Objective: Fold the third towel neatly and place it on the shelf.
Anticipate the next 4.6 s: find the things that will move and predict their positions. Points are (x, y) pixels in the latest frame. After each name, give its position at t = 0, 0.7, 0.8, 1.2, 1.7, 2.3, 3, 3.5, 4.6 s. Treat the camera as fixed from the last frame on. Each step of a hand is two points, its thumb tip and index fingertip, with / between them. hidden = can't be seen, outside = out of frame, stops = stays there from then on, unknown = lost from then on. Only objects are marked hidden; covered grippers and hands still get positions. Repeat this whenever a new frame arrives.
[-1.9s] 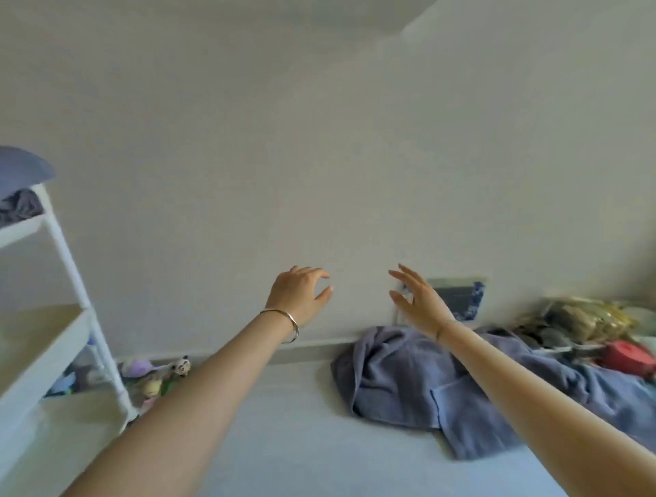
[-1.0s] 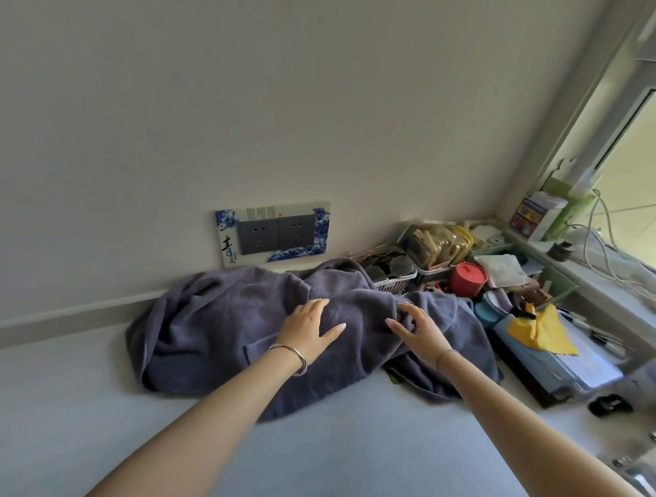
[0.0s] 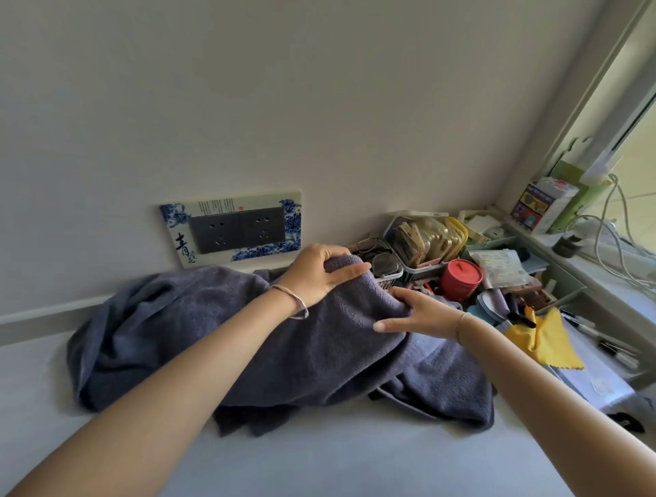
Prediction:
gray-purple bath towel: (338, 354) (34, 422) outside outside outside outside outside outside outside
left hand: (368, 265)/(354, 278) outside outside outside outside (135, 474)/(133, 467) (61, 424)/(24, 458) outside outside
right hand: (371, 327)/(371, 304) (82, 26)/(102, 1) outside outside (20, 472)/(41, 485) (192, 398)/(174, 429) (56, 492)/(85, 474) outside outside

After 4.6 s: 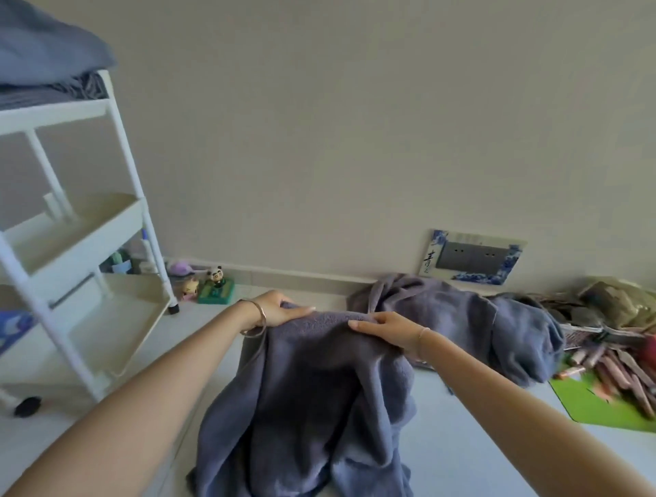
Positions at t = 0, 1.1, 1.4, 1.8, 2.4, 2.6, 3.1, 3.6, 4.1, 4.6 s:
gray-purple bath towel: (313, 400) (336, 431) (339, 427) (347, 416) (479, 399) (535, 415) (494, 430) (505, 435) (499, 445) (498, 447)
left hand: (316, 307)/(303, 318) (412, 364)/(389, 394) (410, 329)/(394, 357) (419, 345)/(408, 351) (515, 300)/(484, 310) (553, 304)/(518, 318) (498, 336)/(491, 343) (543, 354)/(531, 350) (566, 382)/(539, 371) (576, 383)/(542, 354)
right hand: (346, 326)/(352, 336) (407, 416)/(406, 415) (395, 405)/(386, 385) (420, 390)/(404, 372) outside/(589, 368) outside/(624, 367) (566, 379)/(572, 378) (587, 376)/(593, 383) (597, 396)/(598, 410) (622, 379)/(625, 365)

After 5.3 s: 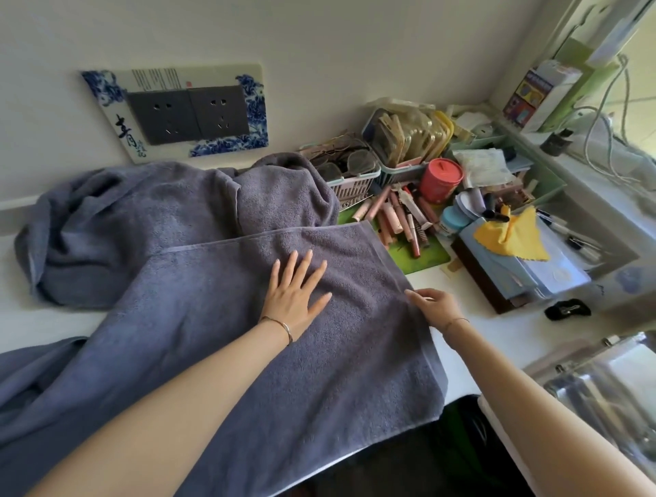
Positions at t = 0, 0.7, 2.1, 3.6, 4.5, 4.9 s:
gray-purple bath towel: (246, 384) (215, 375) (57, 482) outside outside outside
left hand: (331, 291)/(323, 265) (333, 355)/(327, 307) outside outside outside outside
right hand: (403, 292)/(408, 297) (424, 326)/(431, 322) outside outside outside outside

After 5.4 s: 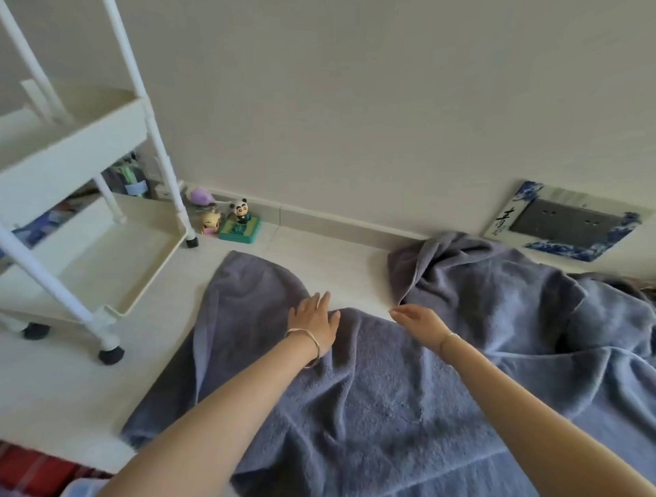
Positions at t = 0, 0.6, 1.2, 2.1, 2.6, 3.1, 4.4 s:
gray-purple bath towel: (405, 420) (364, 402) (423, 421) (519, 448) (574, 437) (543, 427) (529, 438)
left hand: (335, 309)/(325, 289) (275, 307)/(259, 290) (485, 329)/(454, 307) (560, 355)/(537, 335) (617, 322)/(592, 325) (637, 433)/(635, 404) outside/(634, 422)
right hand: (391, 315)/(389, 315) (358, 325)/(353, 313) (518, 350)/(515, 333) outside outside outside outside

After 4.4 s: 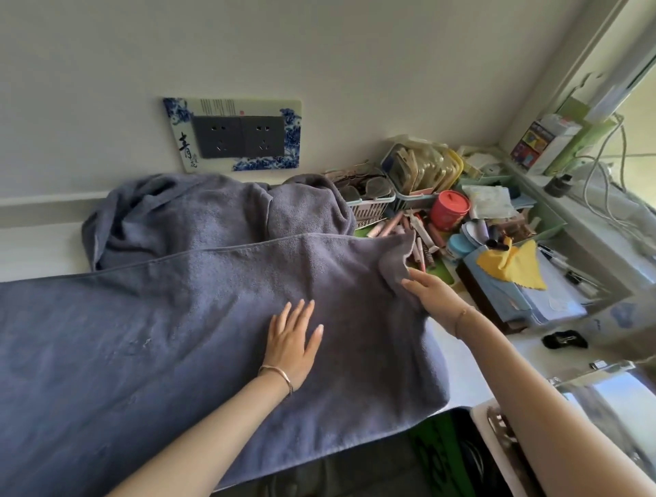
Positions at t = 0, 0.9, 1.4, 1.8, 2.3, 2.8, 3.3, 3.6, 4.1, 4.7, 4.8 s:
gray-purple bath towel: (220, 354) (73, 396) (82, 391) (61, 401) (78, 390) (78, 390) (89, 388) (93, 395) (32, 379) (1, 402) outside
left hand: (321, 328)/(311, 296) outside outside outside outside (40, 407)/(42, 397) (130, 431)/(73, 415) (68, 434)/(59, 448) outside outside outside
right hand: (398, 279)/(394, 273) (75, 359)/(83, 339) (86, 376)/(114, 348) outside/(26, 379) outside (105, 363)/(114, 343) (145, 399)/(142, 368) (143, 355)/(144, 350) outside outside outside

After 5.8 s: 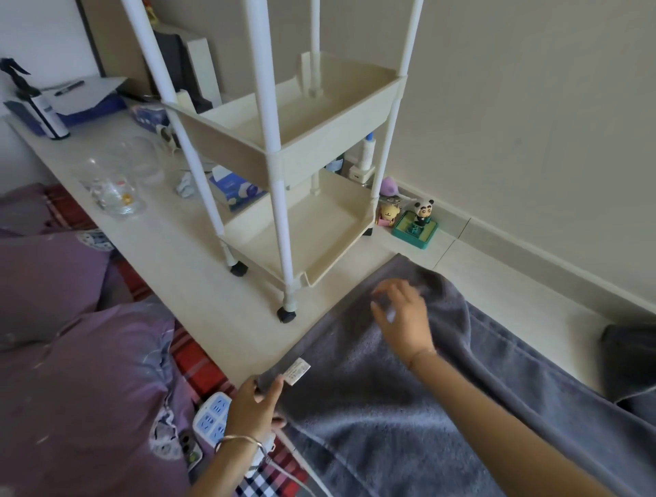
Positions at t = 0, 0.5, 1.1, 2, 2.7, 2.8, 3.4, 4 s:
gray-purple bath towel: (451, 410) (476, 436) (473, 445) (440, 427) (452, 426) (444, 425) stops
left hand: (282, 378)/(275, 385) (290, 399)/(266, 367) (292, 413)/(290, 383) outside/(533, 462) outside/(530, 492) outside/(530, 491) outside outside
right hand: (376, 304)/(377, 296) (357, 488)/(369, 466) outside outside outside outside outside outside

